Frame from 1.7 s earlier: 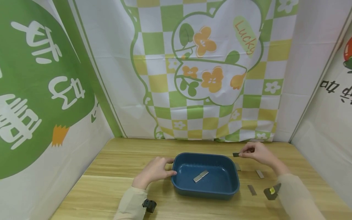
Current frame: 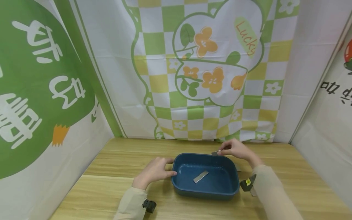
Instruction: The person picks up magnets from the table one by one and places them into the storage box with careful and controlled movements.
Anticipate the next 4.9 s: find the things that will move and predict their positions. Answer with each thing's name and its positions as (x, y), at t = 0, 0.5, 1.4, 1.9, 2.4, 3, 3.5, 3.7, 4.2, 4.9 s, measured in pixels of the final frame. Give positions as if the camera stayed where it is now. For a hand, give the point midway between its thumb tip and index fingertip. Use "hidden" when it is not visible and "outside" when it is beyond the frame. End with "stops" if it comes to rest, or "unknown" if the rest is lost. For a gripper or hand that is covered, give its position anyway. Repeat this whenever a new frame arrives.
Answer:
small silver bar magnet: (215, 153) (211, 154) (201, 158) (197, 161) (194, 163) (190, 168) (196, 182) stops
right hand: (213, 152) (208, 152) (198, 156) (195, 159) (192, 161) (188, 164) (196, 159) (198, 157) (202, 154) (211, 151)

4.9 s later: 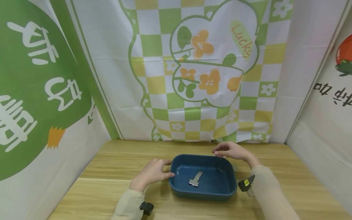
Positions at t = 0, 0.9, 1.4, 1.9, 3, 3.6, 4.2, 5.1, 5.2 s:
right hand: (208, 151) (222, 153) (231, 155) (236, 157) (245, 163) (249, 166) (249, 170) stops

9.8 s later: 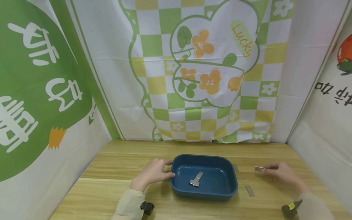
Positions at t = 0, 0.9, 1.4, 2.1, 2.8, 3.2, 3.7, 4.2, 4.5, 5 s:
small silver bar magnet: (259, 169) (259, 167) (255, 166) (250, 164) (243, 161) (240, 160) (233, 159) (228, 161) (225, 161) (220, 161)
right hand: (255, 170) (256, 167) (252, 165) (246, 162) (239, 160) (236, 158) (230, 158) (225, 159) (223, 160) (217, 160)

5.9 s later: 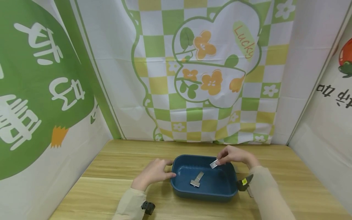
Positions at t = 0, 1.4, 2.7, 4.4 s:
right hand: (212, 162) (217, 159) (228, 159) (239, 172)

